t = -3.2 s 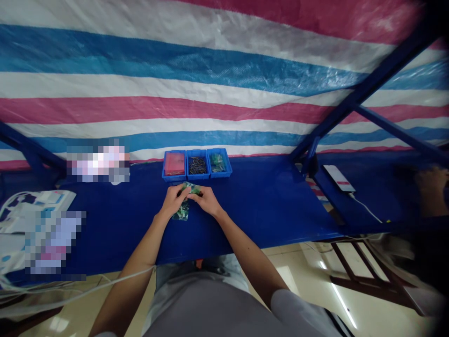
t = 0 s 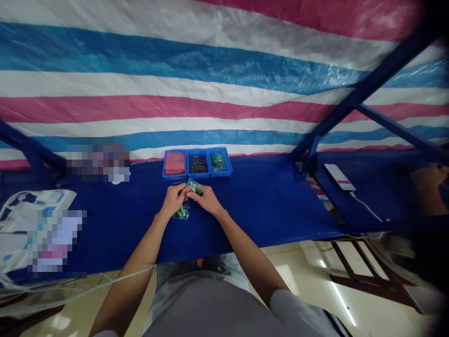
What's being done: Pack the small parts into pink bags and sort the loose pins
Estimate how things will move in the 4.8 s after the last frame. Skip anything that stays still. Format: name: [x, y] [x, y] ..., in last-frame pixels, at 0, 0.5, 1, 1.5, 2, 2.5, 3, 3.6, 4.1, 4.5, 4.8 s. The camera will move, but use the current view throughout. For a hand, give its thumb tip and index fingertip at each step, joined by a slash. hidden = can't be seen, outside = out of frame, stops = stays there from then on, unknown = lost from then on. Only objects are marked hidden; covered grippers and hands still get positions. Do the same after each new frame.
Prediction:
small clear bag of green parts: [194, 187] [194, 191] [193, 190] [193, 186] [194, 186] [220, 157] [218, 162] stops
small clear bag of green parts: [186, 202] [186, 202] [186, 202] [186, 202] [186, 202] [186, 202] [186, 202] [185, 190] [188, 191] [191, 191] [192, 192]
left hand: [190, 187]/[186, 198] [190, 187]/[186, 196] [193, 190]/[187, 196] [193, 189]/[188, 197] [191, 187]/[188, 196] [183, 181]/[187, 186] [177, 178]/[181, 182] [179, 179]/[179, 177] [186, 183]/[186, 189] [189, 186]/[187, 195] [189, 186]/[187, 196]
right hand: [188, 193]/[191, 198] [186, 197]/[195, 202] [190, 190]/[196, 200] [195, 184]/[196, 196] [192, 188]/[195, 194] [222, 157]/[226, 165] [197, 186]/[201, 187] [189, 189]/[196, 190] [190, 190]/[193, 191] [190, 189]/[193, 192] [191, 188]/[191, 197]

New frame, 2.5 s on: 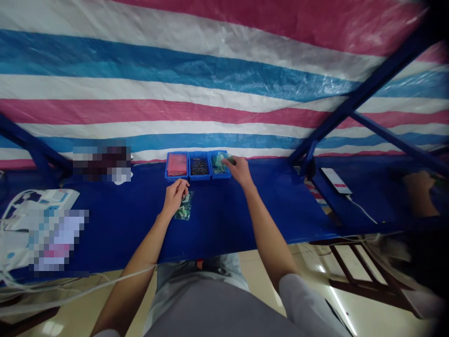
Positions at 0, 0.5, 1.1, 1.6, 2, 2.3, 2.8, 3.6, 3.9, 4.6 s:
small clear bag of green parts: [187, 198] [187, 198] [189, 189] [192, 190] [195, 190] stops
left hand: [186, 181]/[190, 186] [180, 178]/[184, 183] [182, 179]/[181, 177] [188, 184]/[188, 189] [192, 186]/[189, 196] [192, 187]/[190, 196] [195, 190]/[190, 199] [193, 188]/[187, 198] stops
right hand: [224, 159]/[228, 167] [199, 186]/[203, 187] [192, 190]/[198, 190] [193, 190]/[195, 192] [193, 190]/[195, 193] [194, 188]/[194, 198] [198, 184]/[200, 197] [196, 187]/[199, 198] [195, 187]/[200, 198] [191, 192]/[193, 198]

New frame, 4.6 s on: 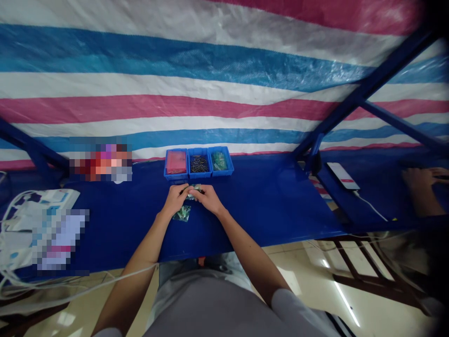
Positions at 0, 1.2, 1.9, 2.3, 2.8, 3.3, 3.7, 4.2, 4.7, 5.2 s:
right hand: [190, 191]/[192, 197] [194, 186]/[199, 196] [195, 185]/[200, 196] [196, 183]/[201, 194] [198, 183]/[202, 195] [195, 185]/[202, 196] [195, 185]/[198, 197] [193, 187]/[195, 195] stops

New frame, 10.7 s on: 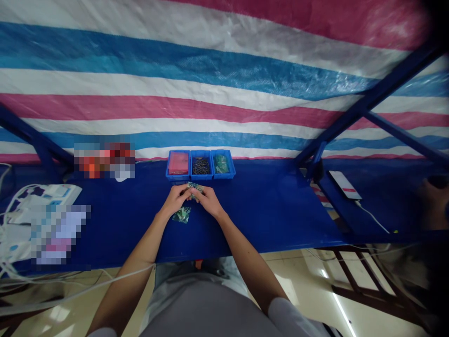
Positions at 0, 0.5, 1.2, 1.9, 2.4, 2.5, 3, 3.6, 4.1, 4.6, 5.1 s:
small clear bag of green parts: [193, 190] [193, 192] [191, 192] [191, 189] [192, 187] [192, 186] [224, 162] [220, 164] stops
small clear bag of green parts: [182, 214] [182, 214] [182, 214] [182, 214] [182, 214] [182, 214] [182, 214] [182, 214] [187, 204] [195, 188] [194, 196]
left hand: [194, 189]/[193, 196] [192, 187]/[188, 196] [193, 188]/[188, 199] [191, 186]/[188, 198] [189, 184]/[187, 195] [190, 184]/[187, 195] [191, 184]/[191, 190] [187, 181]/[188, 187] [183, 179]/[186, 185] [192, 185]/[190, 194] [194, 187]/[187, 197]
right hand: [192, 189]/[191, 198] [191, 192]/[193, 200] [195, 187]/[199, 199] [193, 189]/[200, 201] [195, 188]/[198, 196] [197, 187]/[199, 192] [232, 157]/[230, 161] [192, 198]/[196, 197] [185, 208]/[188, 202] [195, 188]/[201, 189] [195, 188]/[199, 199]

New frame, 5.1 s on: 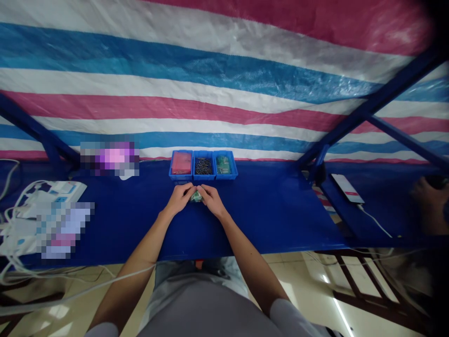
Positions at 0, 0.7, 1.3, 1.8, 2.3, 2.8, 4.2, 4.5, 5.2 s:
small clear bag of green parts: [196, 196] [197, 192] [199, 187] stops

